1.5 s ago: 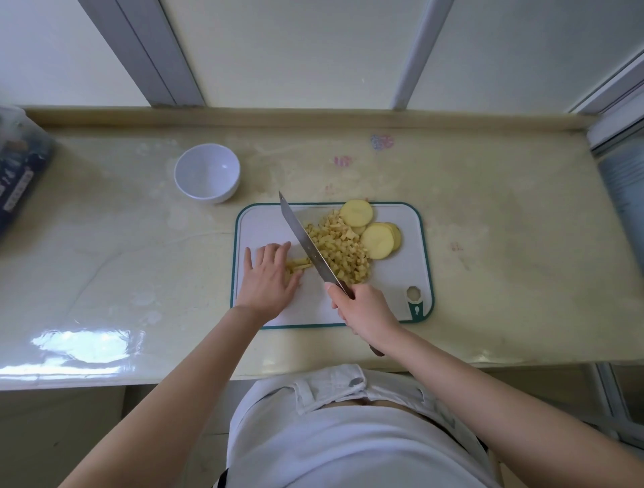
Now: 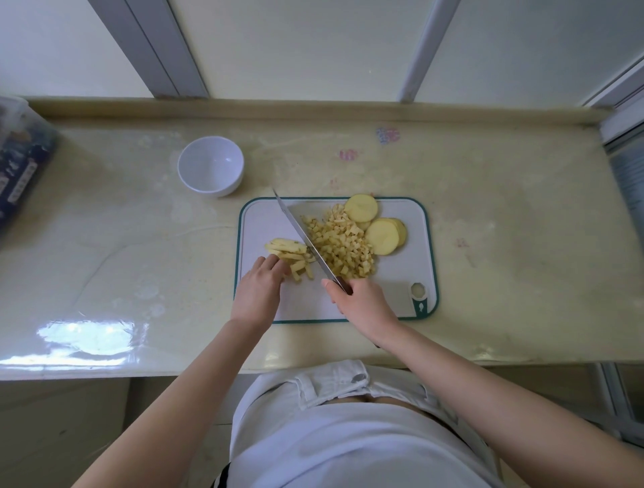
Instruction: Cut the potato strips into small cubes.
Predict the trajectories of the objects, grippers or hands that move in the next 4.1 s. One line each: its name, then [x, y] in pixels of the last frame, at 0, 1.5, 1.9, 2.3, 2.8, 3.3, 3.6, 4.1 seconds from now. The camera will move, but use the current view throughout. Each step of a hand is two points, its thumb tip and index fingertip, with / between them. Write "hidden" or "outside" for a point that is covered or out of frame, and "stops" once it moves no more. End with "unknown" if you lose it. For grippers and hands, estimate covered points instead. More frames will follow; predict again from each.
bunch of potato strips: [291, 258] [301, 263] [302, 267] stops
left hand: [272, 290]/[283, 280] [306, 277]/[282, 250] [307, 274]/[287, 266] [308, 273]/[287, 263] [309, 273]/[288, 262] [308, 273]/[287, 262] [308, 273]/[289, 267] [312, 281]/[283, 252]
right hand: [323, 279]/[339, 306] [328, 271]/[341, 305] [329, 275]/[342, 309] [329, 277]/[351, 310] [327, 278]/[346, 312] [323, 281]/[341, 310] [330, 276]/[348, 307] [334, 274]/[353, 307]

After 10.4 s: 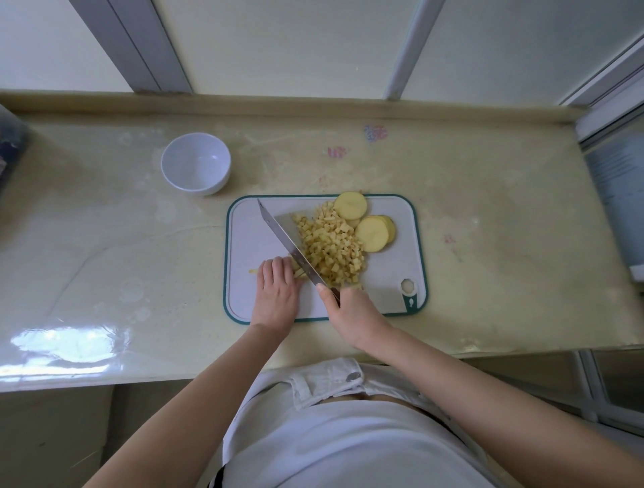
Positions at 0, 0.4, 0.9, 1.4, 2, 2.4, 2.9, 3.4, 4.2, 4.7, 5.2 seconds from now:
steel kitchen knife: [296, 254] [294, 252] [298, 245] [294, 248] [292, 251] [292, 252] [285, 249] [293, 237] [288, 253] [284, 251] [285, 245]
left hand: [294, 276]/[282, 261] [293, 278]/[283, 260] [296, 277]/[284, 259] [293, 283]/[276, 262] [292, 280]/[277, 264] [292, 277]/[281, 271] [291, 278]/[281, 269] [293, 279]/[282, 274] [278, 266]/[278, 268] stops
right hand: [317, 283]/[335, 314] [317, 282]/[337, 313] [324, 275]/[341, 305] [320, 280]/[339, 311] [316, 281]/[335, 315] [315, 282]/[335, 315] [308, 279]/[328, 311] [318, 268]/[340, 296] [311, 284]/[329, 316] [303, 282]/[323, 315] [308, 272]/[327, 307]

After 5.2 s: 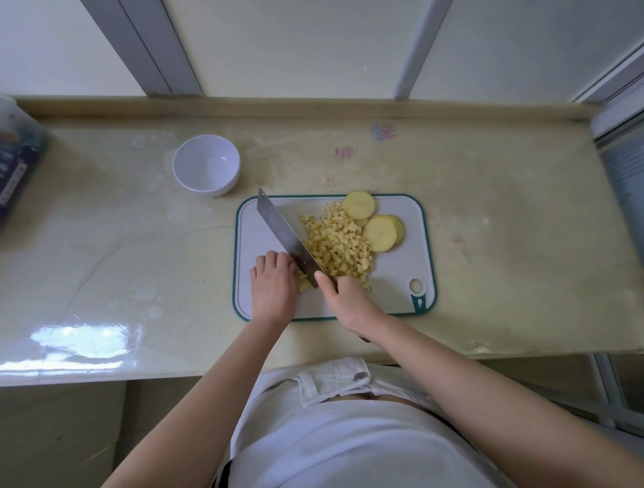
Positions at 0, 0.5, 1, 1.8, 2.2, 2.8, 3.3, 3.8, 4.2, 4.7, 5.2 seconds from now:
left hand: [287, 263]/[287, 266] [257, 279]/[259, 267] [273, 267]/[272, 267] [304, 283]/[278, 245] [302, 287]/[285, 272] [287, 264]/[281, 262] [284, 263]/[285, 265] [285, 261]/[284, 264] [305, 280]/[288, 257] [297, 283]/[290, 260] [294, 269]/[288, 263]
right hand: [316, 271]/[334, 306] [314, 272]/[335, 303] [319, 269]/[339, 299] [315, 275]/[335, 307] [320, 274]/[338, 306] [322, 284]/[342, 315] [313, 281]/[334, 314] [320, 277]/[340, 308] [323, 271]/[343, 301] [322, 279]/[346, 306] [322, 279]/[346, 309]

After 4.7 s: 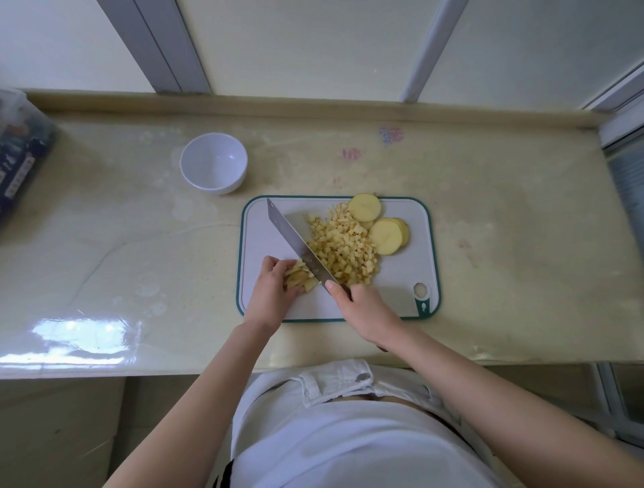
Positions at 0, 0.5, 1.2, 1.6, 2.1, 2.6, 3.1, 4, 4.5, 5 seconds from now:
left hand: [301, 284]/[294, 260] [299, 270]/[293, 264] [294, 265]/[294, 271] [295, 265]/[294, 271] [295, 265]/[294, 272] [292, 264]/[294, 267] [293, 272]/[294, 271] stops
right hand: [327, 281]/[351, 309] [327, 281]/[351, 312] [322, 276]/[345, 310] [317, 282]/[337, 313] [325, 273]/[344, 305] [326, 270]/[348, 299] [329, 285]/[351, 313] [324, 281]/[348, 314] [320, 281]/[340, 314] [322, 270]/[341, 301]

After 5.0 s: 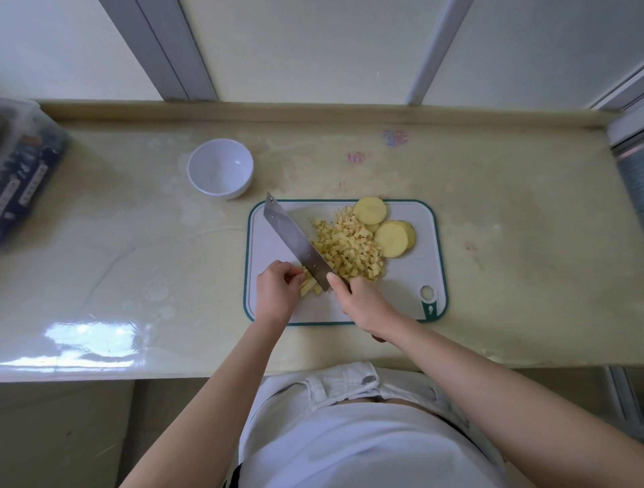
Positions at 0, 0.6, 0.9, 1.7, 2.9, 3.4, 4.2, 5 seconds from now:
left hand: [298, 274]/[299, 273] [305, 281]/[295, 266] [305, 286]/[301, 271] [303, 287]/[297, 275] [302, 286]/[297, 273] [311, 283]/[305, 269] stops
right hand: [328, 273]/[348, 305] [332, 283]/[355, 313] [329, 289]/[351, 318] [324, 284]/[351, 314] [327, 280]/[350, 312] [335, 276]/[359, 307] [328, 286]/[347, 322] [331, 281]/[351, 312]

